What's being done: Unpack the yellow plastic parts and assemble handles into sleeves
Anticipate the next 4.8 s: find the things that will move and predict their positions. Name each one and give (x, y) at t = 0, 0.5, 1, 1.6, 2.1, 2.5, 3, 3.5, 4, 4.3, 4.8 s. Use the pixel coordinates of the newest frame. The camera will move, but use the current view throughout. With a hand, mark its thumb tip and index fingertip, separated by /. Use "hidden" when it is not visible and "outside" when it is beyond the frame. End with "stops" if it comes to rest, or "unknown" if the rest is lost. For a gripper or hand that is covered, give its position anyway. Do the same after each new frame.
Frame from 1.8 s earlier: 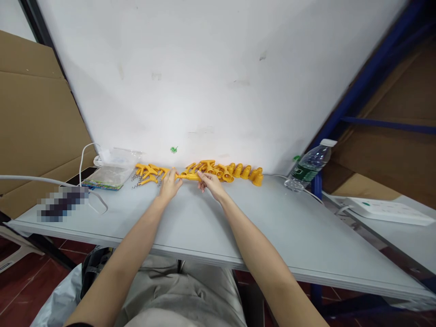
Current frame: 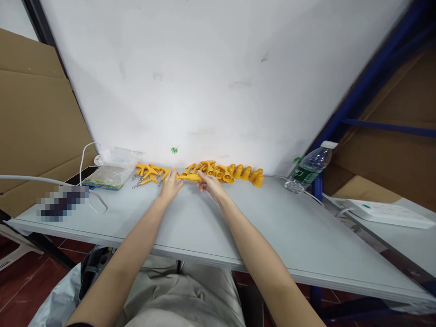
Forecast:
yellow corkscrew handle: (180, 176) (196, 159) (205, 163) hidden hidden hidden hidden hidden hidden hidden hidden
yellow plastic sleeve: (193, 177) (207, 168) (210, 169) hidden hidden hidden hidden hidden hidden hidden hidden
yellow corkscrew handle: hidden (165, 172) (165, 172) (165, 172) (165, 172) (165, 172) (168, 176) (168, 175) (174, 179) stops
yellow plastic sleeve: hidden hidden hidden hidden hidden hidden (241, 170) (237, 170) (233, 169) (221, 167) (200, 178)
left hand: (180, 179)/(180, 176) (181, 184)/(179, 167) (183, 186)/(183, 171) (184, 187)/(185, 173) (184, 187)/(186, 176) (172, 183)/(175, 177) (166, 179)/(169, 177) (172, 175)/(171, 173) (175, 183)/(174, 183) (174, 180)/(175, 178) (175, 180)/(176, 177)
right hand: (197, 170)/(198, 179) (201, 169)/(205, 165) (203, 174)/(203, 167) (239, 171)/(246, 164) (245, 182)/(250, 181) (243, 184)/(247, 182) (237, 173)/(236, 171) (232, 172)/(237, 165) (228, 172)/(233, 166) (219, 173)/(223, 165) (204, 183)/(201, 173)

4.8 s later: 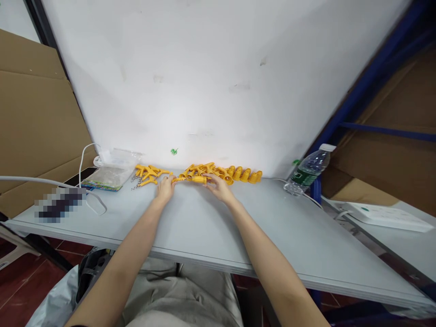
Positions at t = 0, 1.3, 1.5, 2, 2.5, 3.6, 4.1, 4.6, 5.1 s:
left hand: (174, 182)/(176, 179) (182, 182)/(184, 176) (182, 182)/(184, 176) (183, 182)/(185, 175) (183, 183)/(184, 176) (184, 182)/(183, 177) (184, 182)/(183, 177) (184, 183)/(183, 177) (185, 186)/(184, 180)
right hand: (203, 185)/(201, 175) (205, 176)/(204, 181) (204, 178)/(204, 181) (204, 171)/(209, 185) (206, 170)/(204, 184) (202, 178)/(202, 174) (202, 179)/(203, 175) stops

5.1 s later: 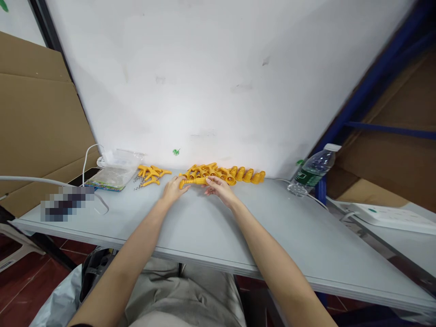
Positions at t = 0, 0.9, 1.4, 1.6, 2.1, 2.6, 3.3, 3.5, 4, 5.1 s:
yellow corkscrew handle: (183, 183) (195, 164) (203, 163) (201, 165) hidden hidden hidden hidden hidden hidden
yellow plastic sleeve: (199, 181) (206, 173) (209, 171) (206, 176) hidden hidden hidden hidden hidden hidden
yellow corkscrew handle: (160, 174) (160, 174) (160, 174) (160, 174) (160, 174) (160, 174) (160, 174) (162, 173) (170, 185) (176, 178)
yellow plastic sleeve: hidden hidden hidden hidden hidden (241, 174) (241, 174) (242, 174) hidden (202, 181)
left hand: (188, 186)/(187, 180) (183, 188)/(181, 174) (183, 189)/(182, 177) (184, 189)/(183, 178) (185, 189)/(184, 179) (184, 190)/(185, 182) (160, 186)/(161, 178) (161, 184)/(164, 179) (176, 184)/(177, 186) (173, 183)/(178, 178)
right hand: (204, 179)/(205, 179) (201, 177)/(204, 170) (209, 179)/(201, 169) (211, 174)/(208, 163) unknown

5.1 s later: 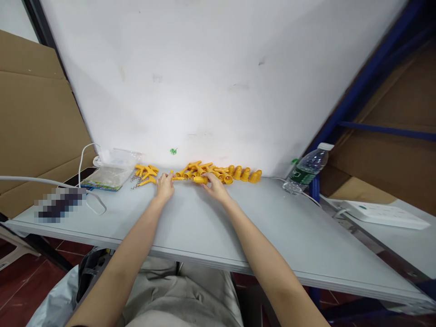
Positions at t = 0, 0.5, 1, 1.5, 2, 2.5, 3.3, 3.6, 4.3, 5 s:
yellow corkscrew handle: (173, 177) (179, 179) stops
left hand: (170, 182)/(175, 177) (178, 182)/(181, 175) (178, 181)/(181, 174) (180, 180)/(184, 173) (181, 180)/(184, 173) (180, 180)/(183, 173) (181, 180)/(183, 174) (182, 180)/(185, 174) stops
right hand: (202, 183)/(200, 177) (200, 183)/(196, 177) (200, 182)/(201, 175) (207, 169)/(207, 186) (204, 172)/(208, 184) (202, 179)/(202, 176) (202, 178)/(202, 175) (204, 171)/(208, 183) (204, 170)/(204, 178) (201, 175)/(202, 176)

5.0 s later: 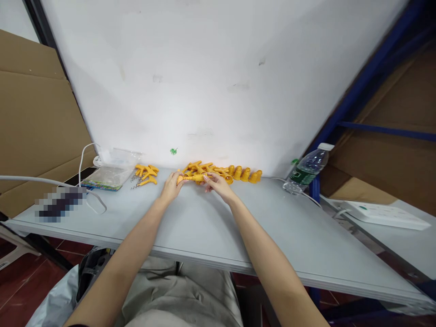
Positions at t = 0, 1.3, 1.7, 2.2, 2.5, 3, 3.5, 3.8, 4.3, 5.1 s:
yellow corkscrew handle: (181, 179) (192, 182) (203, 155) (191, 164) hidden hidden hidden hidden hidden hidden
yellow plastic sleeve: (197, 178) (206, 176) (211, 163) (198, 170) hidden hidden hidden hidden hidden hidden
yellow corkscrew handle: hidden hidden hidden (150, 172) (150, 172) (150, 172) (150, 172) (159, 181) (167, 171) (175, 174)
yellow plastic sleeve: hidden hidden hidden hidden hidden hidden (236, 183) (238, 180) (209, 174) (196, 180)
left hand: (185, 180)/(184, 176) (185, 176)/(183, 169) (188, 183)/(189, 188) (189, 185)/(190, 190) (188, 186)/(190, 190) (179, 181)/(181, 183) (157, 187)/(155, 179) (160, 185)/(159, 179) (168, 171)/(162, 167) (178, 173)/(172, 169)
right hand: (201, 175)/(202, 176) (210, 166)/(213, 172) (204, 163)/(207, 158) (194, 171)/(192, 166) (229, 166)/(228, 160) (238, 177)/(235, 173) (231, 186)/(233, 183) (236, 185)/(235, 180) (209, 178)/(208, 170) (196, 184)/(195, 177)

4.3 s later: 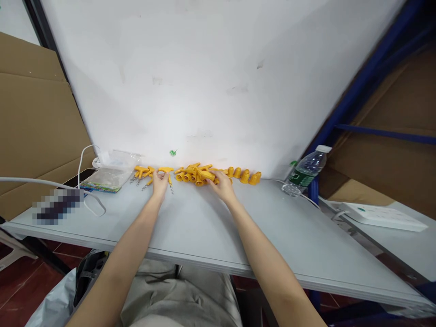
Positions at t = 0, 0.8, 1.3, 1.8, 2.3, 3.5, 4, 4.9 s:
yellow corkscrew handle: (166, 173) (174, 175) (179, 179) stops
yellow plastic sleeve: (208, 175) (196, 182) (201, 180) (197, 181) stops
left hand: (167, 172)/(161, 168) (177, 174)/(171, 171) (184, 184)/(179, 172) unknown
right hand: (208, 179)/(207, 172) (196, 186)/(194, 179) (199, 182)/(202, 177) (200, 181)/(199, 182) (202, 179)/(201, 177) (201, 180)/(201, 175) (201, 181)/(202, 176) (203, 178)/(204, 180)

